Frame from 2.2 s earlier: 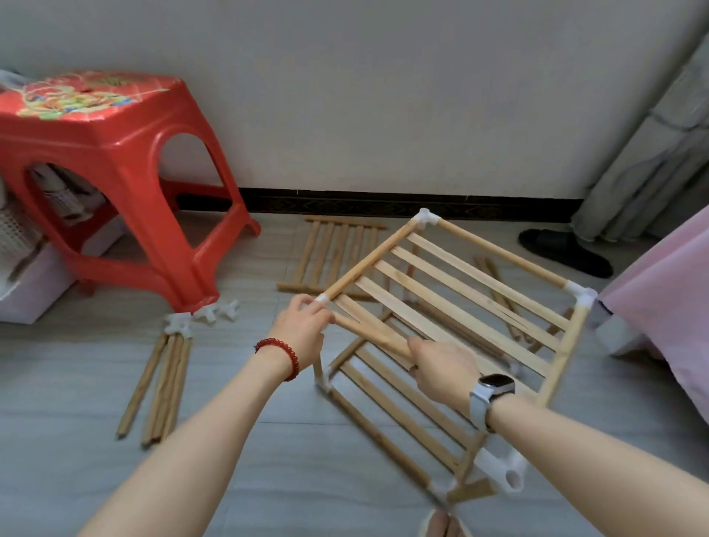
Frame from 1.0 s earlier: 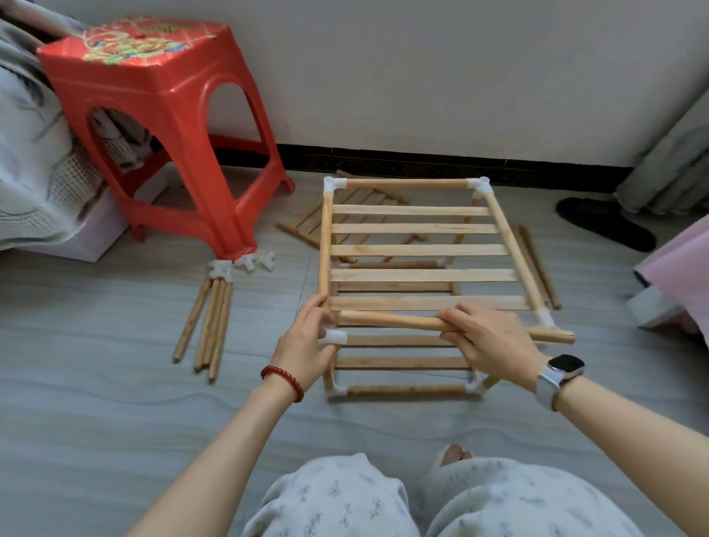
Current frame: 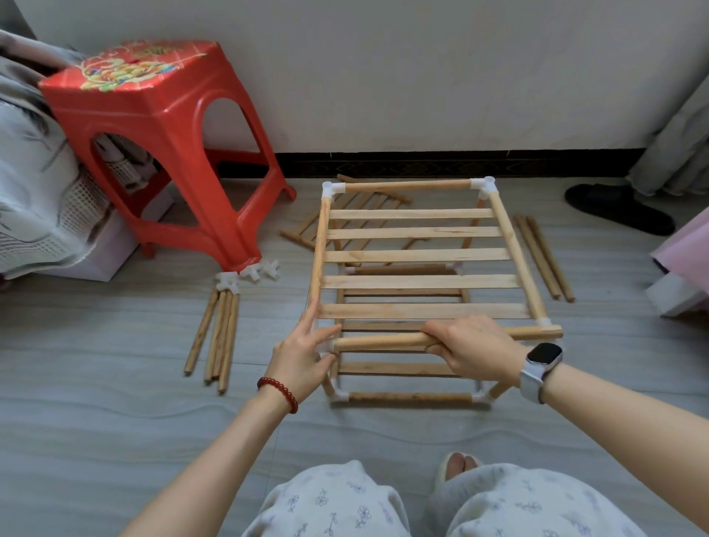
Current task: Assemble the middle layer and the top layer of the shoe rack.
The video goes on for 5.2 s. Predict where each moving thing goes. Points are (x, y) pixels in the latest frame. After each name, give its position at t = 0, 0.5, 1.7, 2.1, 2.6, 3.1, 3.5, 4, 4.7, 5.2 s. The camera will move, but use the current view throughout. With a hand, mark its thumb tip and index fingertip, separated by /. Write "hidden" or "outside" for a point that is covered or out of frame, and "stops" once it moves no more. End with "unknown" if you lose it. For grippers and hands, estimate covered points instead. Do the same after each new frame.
wooden slatted shoe rack frame: (421, 279) (418, 275) (413, 280) (417, 280) (418, 278) (410, 277) (414, 274) (406, 273) (414, 277) (414, 276)
wooden crossbar rod: (445, 338) (433, 345) (465, 334) (487, 340) (502, 325) (502, 325) (502, 325) (502, 325) (479, 328) (467, 334)
left hand: (334, 351)/(343, 319) (313, 298)/(318, 306) (560, 351)/(522, 349) (555, 352)/(524, 352) (519, 303)/(525, 280) (503, 317)/(538, 300) (506, 312)/(534, 299) (496, 302)/(521, 286) (518, 346)/(512, 344) (509, 359)/(506, 354)
right hand: (421, 340)/(420, 334) (383, 352)/(393, 347) (515, 281)/(511, 301) (515, 284)/(516, 300) (545, 310)/(531, 334) (526, 335)/(539, 345) (527, 332)/(541, 343) (538, 333)/(548, 349) (554, 322)/(546, 349) (554, 329)/(551, 356)

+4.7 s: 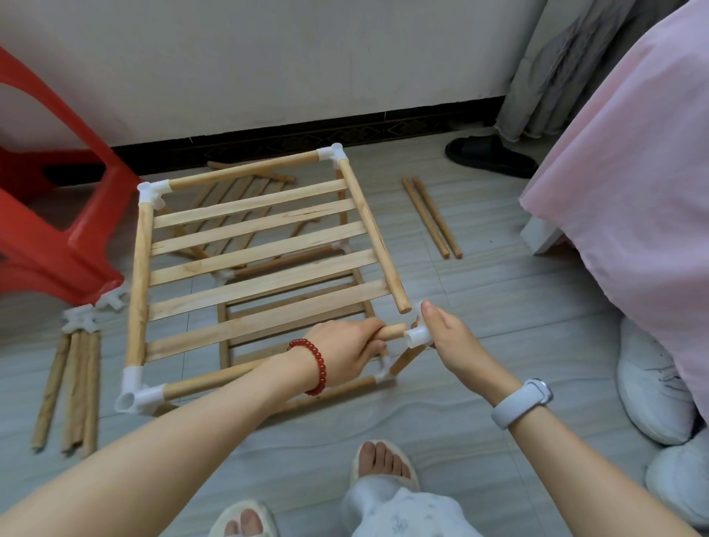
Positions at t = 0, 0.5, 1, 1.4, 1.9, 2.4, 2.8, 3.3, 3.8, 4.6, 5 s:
wooden slatted shoe rack frame: (264, 282) (262, 282) (259, 285) (259, 287) (243, 297) (186, 324) (182, 339) stops
wooden crossbar rod: (282, 361) (264, 375) (254, 385) (249, 391) (200, 410) (23, 494) outside outside outside outside outside
left hand: (386, 335)/(384, 332) (376, 353)/(377, 345) (374, 356)/(374, 351) (373, 362)/(370, 360) (359, 386)/(342, 387) (223, 446)/(231, 431) (282, 454)/(242, 412) (264, 435)/(221, 412) (251, 447)/(241, 434) (271, 430)/(230, 471) (276, 435)/(265, 424)
right hand: (420, 299)/(416, 330) (420, 308)/(419, 338) (416, 314)/(413, 345) (411, 320)/(405, 349) (380, 348)/(367, 376) (294, 397)/(250, 389) (272, 396)/(240, 384) (279, 370)/(265, 382) (258, 373)/(273, 384) (272, 365)/(267, 408) (268, 356)/(263, 397)

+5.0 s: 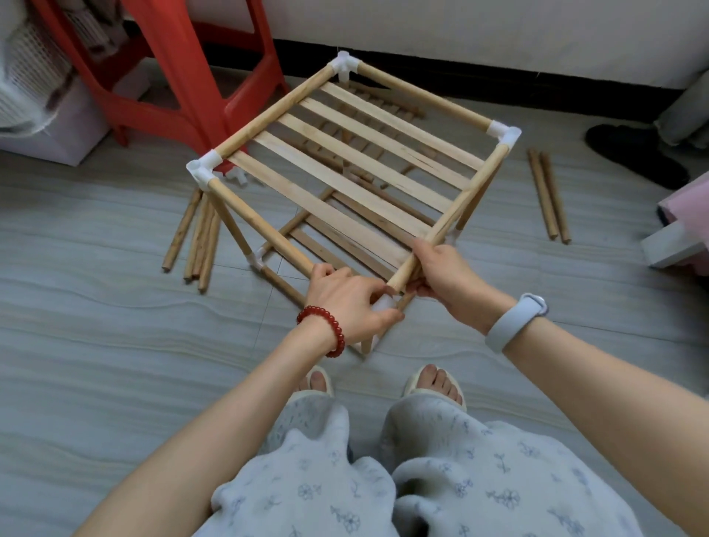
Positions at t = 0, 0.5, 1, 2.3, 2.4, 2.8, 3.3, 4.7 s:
wooden crossbar rod: (282, 244) (284, 241) (280, 241) (242, 201) (231, 188) (220, 187) (223, 178) (241, 176)
left hand: (407, 300)/(390, 294) (402, 291)/(387, 295) (390, 295)/(373, 295) (312, 278)/(314, 257) (285, 258)/(267, 221) (234, 220)/(241, 228) (232, 210)/(240, 220) (287, 218)/(239, 190)
right hand: (412, 238)/(401, 268) (409, 244)/(404, 270) (399, 249)/(392, 270) (407, 214)/(410, 227) (386, 225)/(400, 238) (306, 270)/(301, 254) (293, 266)/(295, 257) (484, 211)/(481, 206)

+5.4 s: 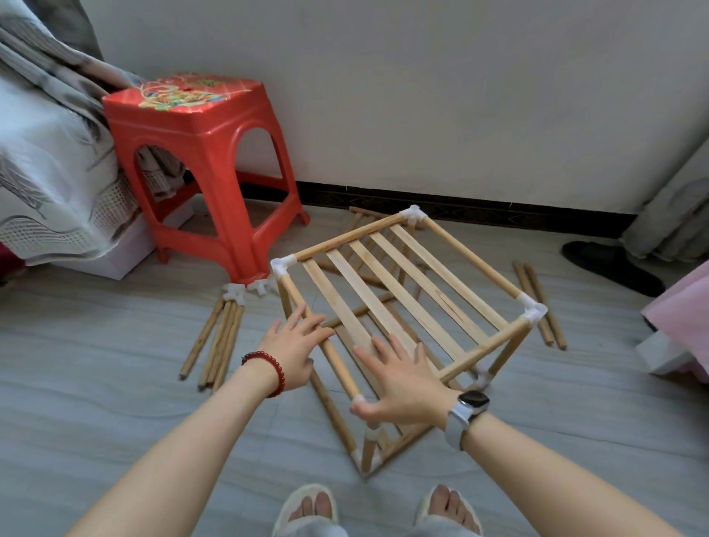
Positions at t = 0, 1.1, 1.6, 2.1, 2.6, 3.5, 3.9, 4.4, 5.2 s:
wooden slatted shoe rack frame: (404, 316) (450, 319) (415, 320) stops
wooden crossbar rod: (321, 338) (446, 372) (437, 372) stops
wooden dowel rod: (228, 347) (228, 347) (228, 347) (228, 347) (232, 351) (399, 286) outside (694, 353) (669, 358)
wooden dowel rod: (222, 343) (222, 343) (222, 343) (222, 343) (227, 342) (365, 236) (530, 314) (518, 342) (520, 347)
wooden dowel rod: (214, 345) (214, 345) (214, 345) (214, 345) (224, 343) (352, 236) (526, 308) (516, 337) (517, 343)
wooden dowel rod: (202, 338) (202, 338) (202, 338) (202, 338) (220, 340) (345, 226) (522, 302) (514, 330) (514, 336)
left hand: (310, 352)/(333, 324) (380, 319)/(385, 305) (147, 355)/(150, 340) (221, 357)/(196, 339) (229, 378)/(212, 361) (369, 305)/(354, 287) (507, 351)/(490, 334) (492, 363)/(478, 345) (489, 369)/(478, 344)
right hand: (352, 403)/(352, 341) (434, 342)/(422, 324) (234, 339)/(231, 330) (249, 396)/(255, 358) (272, 382)/(271, 368) (388, 236)/(379, 250) outside (660, 322)/(662, 329) (629, 321)/(624, 351)

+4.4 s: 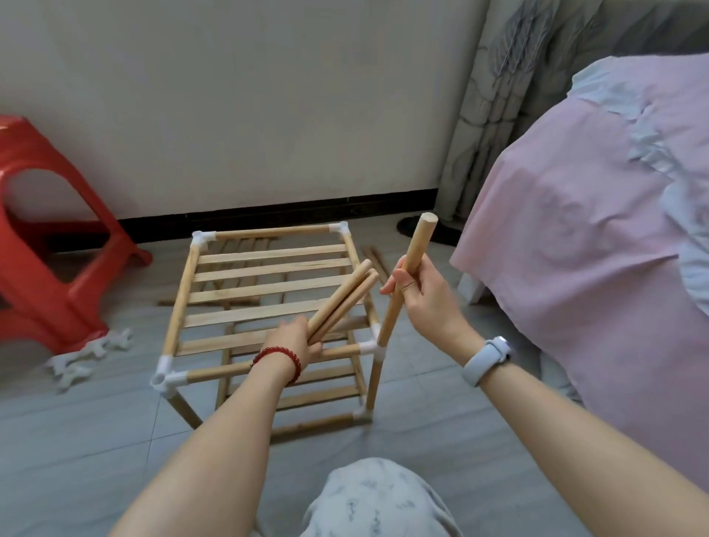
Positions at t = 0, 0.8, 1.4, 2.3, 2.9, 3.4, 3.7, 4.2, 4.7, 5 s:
wooden dowel rod: (403, 282) (394, 292) (394, 284) (372, 297) stops
wooden dowel rod: (338, 316) (344, 320) (330, 302) (176, 300) (167, 310) (163, 330) (166, 312) outside stops
wooden dowel rod: (335, 312) (339, 317) (323, 301) (85, 333) (50, 332) (22, 313) outside (272, 188) (399, 362) (426, 378)
wooden dowel rod: (330, 307) (334, 311) (313, 296) (50, 336) (11, 340) outside outside (179, 185) (283, 354) (272, 353)
left hand: (320, 341)/(308, 330) (320, 347)/(309, 329) (306, 339)/(300, 327) (55, 385)/(54, 397) (30, 378)/(37, 387) outside/(15, 369) outside (182, 255)/(197, 267) (254, 375)/(262, 364) (230, 367)/(242, 364)
right hand: (394, 267)/(392, 272) (381, 272)/(380, 297) (382, 320)/(382, 337) (111, 302)/(122, 302) (98, 318)/(99, 314) (87, 344)/(85, 339) (81, 303)/(101, 282) (245, 129)/(240, 147) (351, 354)/(345, 351) (385, 374)/(386, 372)

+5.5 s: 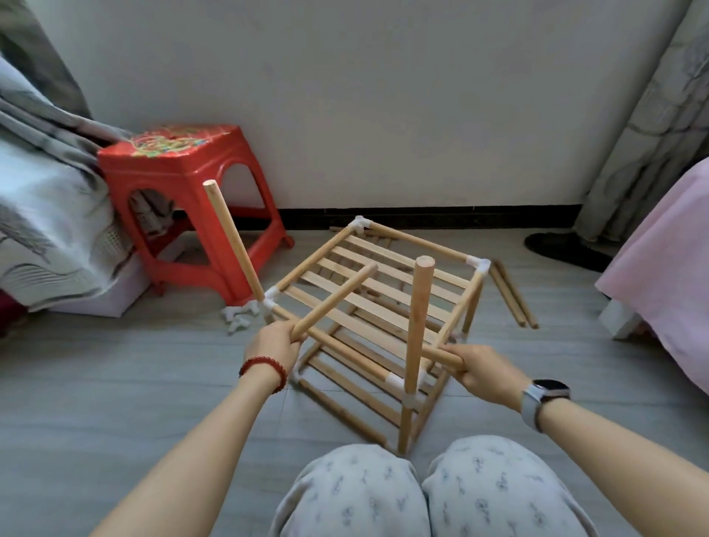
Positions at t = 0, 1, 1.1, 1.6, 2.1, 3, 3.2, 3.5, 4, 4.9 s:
wooden slatted shoe rack frame: (377, 316) (323, 331) (320, 336) (326, 340) (298, 347) (260, 339) stops
wooden crossbar rod: (332, 343) (186, 316) stops
wooden dowel rod: (487, 371) (397, 353) (396, 354) (453, 334) (435, 350) (399, 203) (393, 200) (377, 199) (370, 198) (376, 202)
wooden dowel rod: (325, 308) (140, 348) (136, 346) (300, 324) (321, 303) (335, 277) (335, 278) (336, 276) (335, 277) (330, 277)
left hand: (300, 330)/(306, 338) (165, 389)/(167, 412) (160, 390)/(161, 414) (282, 358)/(278, 364) (311, 325)/(309, 329) (327, 292)/(318, 289) (327, 293)/(318, 291) (328, 293)/(319, 295) (326, 293)/(318, 293) (320, 293)/(312, 295)
right hand: (443, 364)/(428, 360) (358, 368)/(357, 381) (354, 373)/(356, 386) (418, 328)/(415, 330) (392, 351)/(396, 361) (391, 173)/(395, 192) (383, 174)/(389, 193) (364, 179)/(373, 195) (361, 196)/(366, 197) (366, 200)/(371, 203)

